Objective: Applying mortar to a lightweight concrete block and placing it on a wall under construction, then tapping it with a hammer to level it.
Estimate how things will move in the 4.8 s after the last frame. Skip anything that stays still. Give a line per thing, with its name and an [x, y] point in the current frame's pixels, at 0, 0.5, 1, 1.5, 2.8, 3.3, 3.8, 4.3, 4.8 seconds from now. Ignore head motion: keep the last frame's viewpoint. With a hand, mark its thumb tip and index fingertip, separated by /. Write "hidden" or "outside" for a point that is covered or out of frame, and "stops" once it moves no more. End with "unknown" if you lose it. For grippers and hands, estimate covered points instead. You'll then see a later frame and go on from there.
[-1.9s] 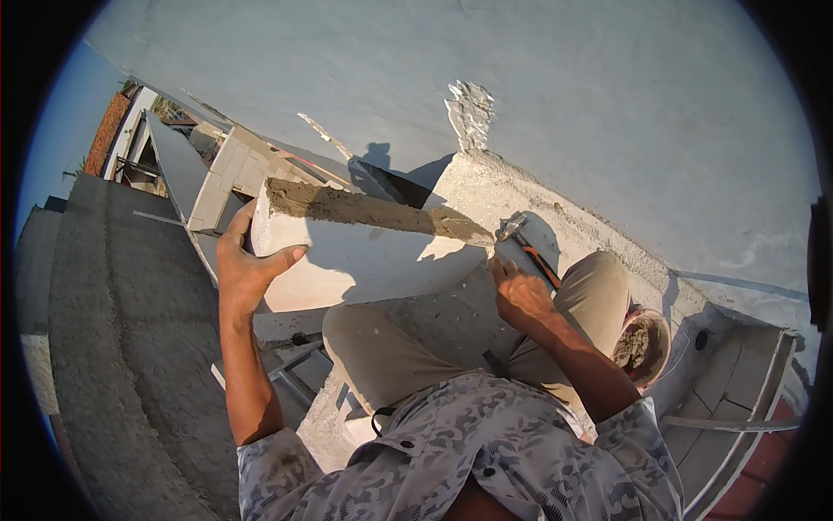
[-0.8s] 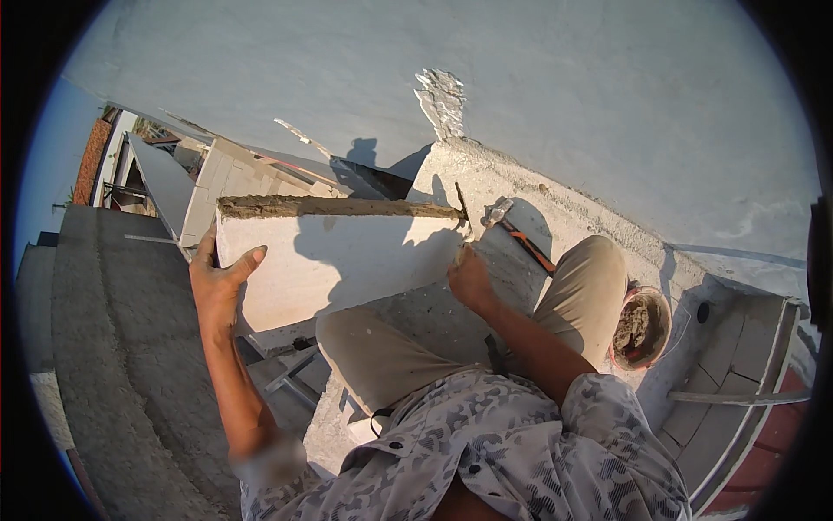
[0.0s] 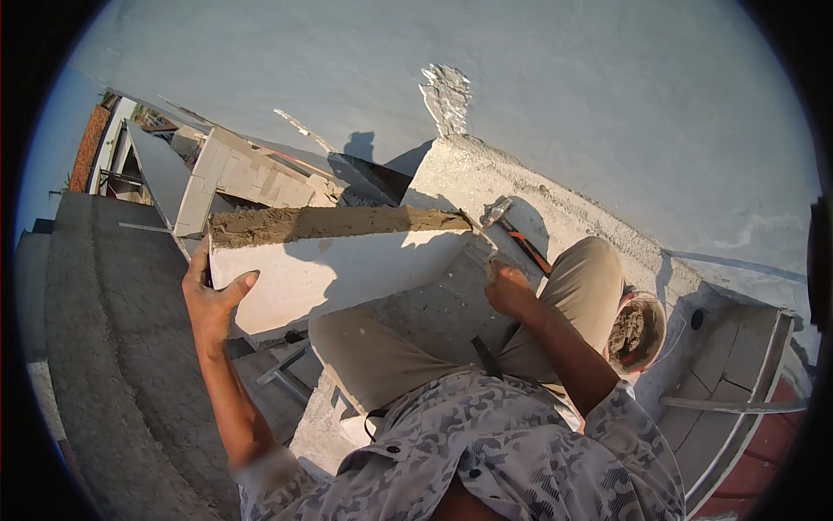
white lightweight concrete block: [328, 263] [327, 265] [328, 267] [323, 261] [366, 182] [403, 186] [414, 193] [425, 193] [388, 171]
pointed masonry trowel: [484, 238] [451, 246] [485, 241] [492, 216] [701, 158] [667, 337] [633, 350] [633, 371] [600, 199]
left hand: [256, 274]/[223, 230] [253, 275]/[219, 233] [252, 278]/[221, 239] [269, 270]/[233, 227] [348, 167]/[300, 110] [332, 199]/[312, 132] [338, 206]/[297, 155] [350, 210]/[292, 156] [406, 243]/[320, 198]
right hand: [489, 287]/[493, 266] [474, 307]/[472, 271] [491, 290]/[497, 268] [496, 293]/[499, 260] [650, 258]/[648, 216] [673, 356]/[676, 353] [638, 363]/[637, 363] [636, 385]/[634, 395] [590, 296]/[598, 273]

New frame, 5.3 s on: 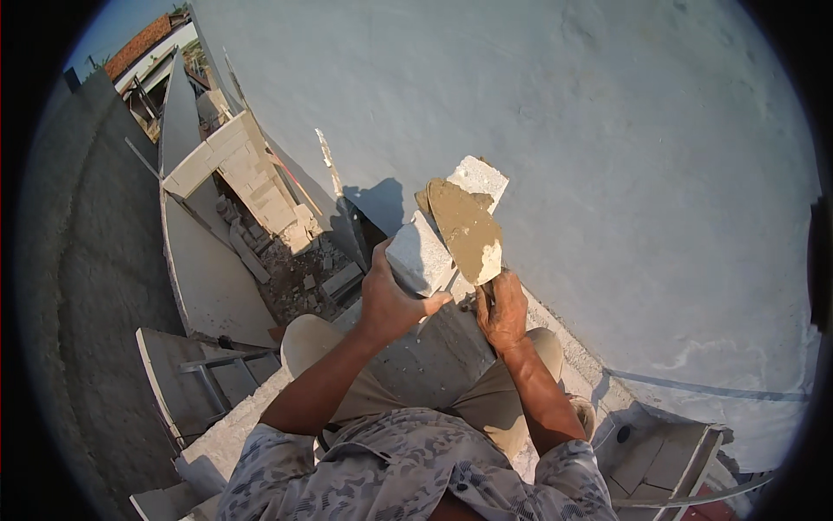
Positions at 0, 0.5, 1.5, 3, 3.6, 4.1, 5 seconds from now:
white lightweight concrete block: [440, 234] [443, 231] [435, 247] [446, 230] [448, 230] [458, 226] [458, 226]
pointed masonry trowel: [474, 247] [551, 242] [576, 449] [516, 264] [555, 206] [530, 280] [591, 240]
left hand: [446, 294]/[396, 238] [446, 294]/[399, 238] [409, 275]/[374, 236] [442, 296]/[395, 244] [449, 297]/[405, 236] stops
right hand: [481, 288]/[488, 273] [558, 296]/[555, 290] [580, 460]/[578, 461] [524, 308]/[531, 293] [607, 220]/[611, 212] [589, 276]/[595, 279] [633, 254]/[633, 248]

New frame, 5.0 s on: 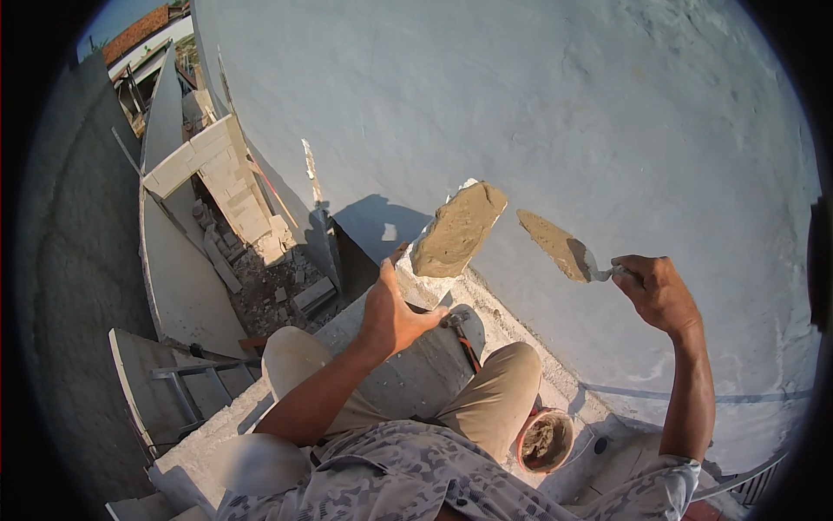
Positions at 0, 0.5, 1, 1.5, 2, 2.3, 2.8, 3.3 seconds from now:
pointed masonry trowel: [575, 258] [519, 169] [489, 194] [469, 217] [528, 234] [511, 329] [502, 237] [510, 226]
right hand: [614, 270]/[614, 265] [554, 148]/[562, 144] [545, 158]/[552, 154] [529, 171]/[544, 171] [562, 258]/[564, 262] [559, 330]/[554, 321] [531, 275]/[536, 263] [525, 278]/[527, 269]

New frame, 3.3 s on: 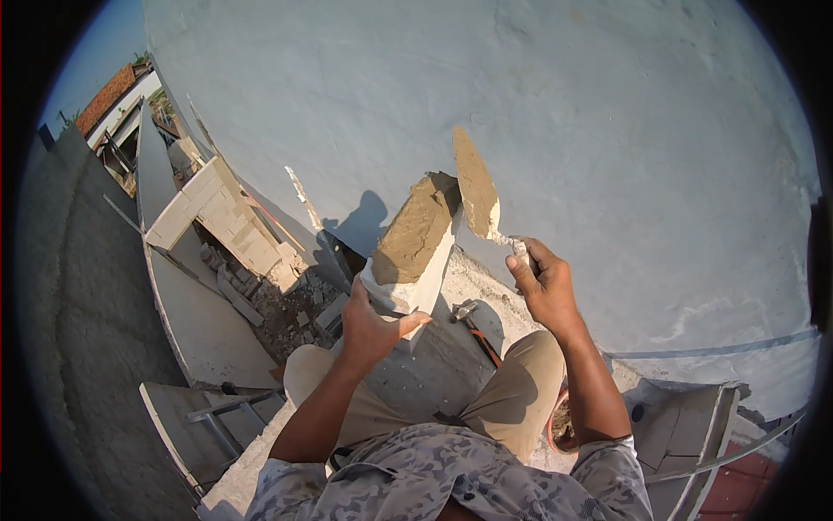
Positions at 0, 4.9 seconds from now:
white lightweight concrete block: [414, 245] [379, 290]
pointed masonry trowel: [485, 212] [578, 437]
left hand: [427, 316]/[378, 271] [391, 294]/[376, 275]

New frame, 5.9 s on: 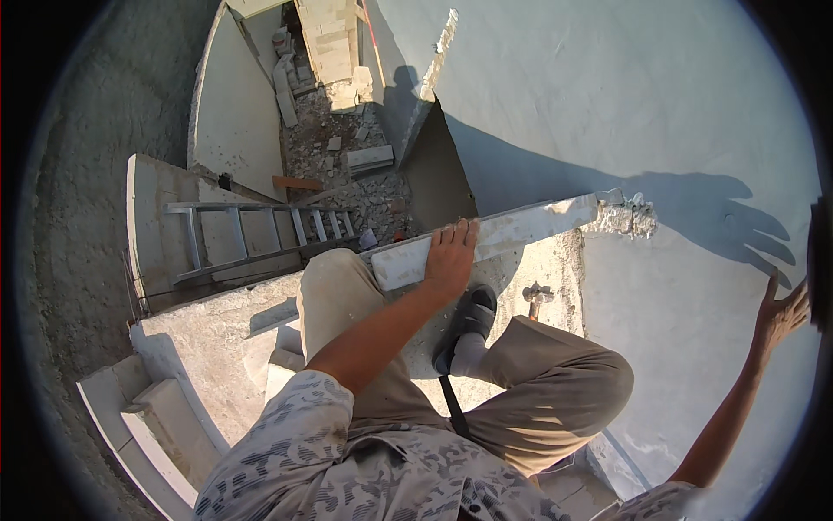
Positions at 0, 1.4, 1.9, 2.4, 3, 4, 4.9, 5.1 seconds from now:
white lightweight concrete block: [488, 240] [478, 243] [477, 244] [473, 246] [470, 245] [470, 247] [471, 246] [482, 239]
left hand: [463, 253]/[474, 219] [411, 286]/[360, 261] [412, 285]/[370, 258] [415, 287]/[373, 258] [418, 285]/[376, 264] [418, 288]/[369, 264] [415, 289]/[369, 258] [409, 287]/[366, 257]

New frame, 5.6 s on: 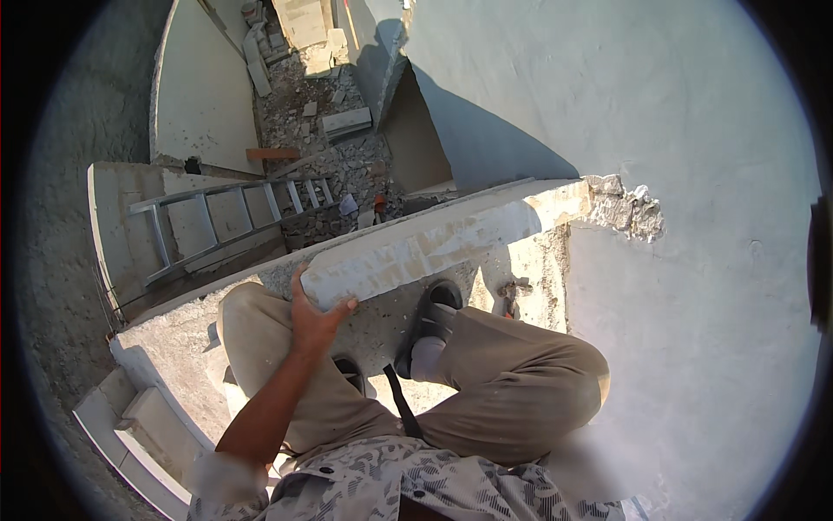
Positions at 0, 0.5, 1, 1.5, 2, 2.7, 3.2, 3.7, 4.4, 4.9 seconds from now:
hammer with orange and black handle: [510, 301] [524, 283] [519, 273] [523, 272] [521, 271] [476, 280] [463, 276] [456, 275] [520, 279] [515, 272]
right hand: [514, 316]/[515, 322] [523, 281]/[515, 289] [521, 264]/[513, 272] [521, 263]/[515, 270] [522, 265]/[516, 272] [493, 286]/[495, 274] [478, 280]/[480, 268] [471, 281]/[474, 268] [519, 291]/[514, 299] [521, 262]/[516, 269]

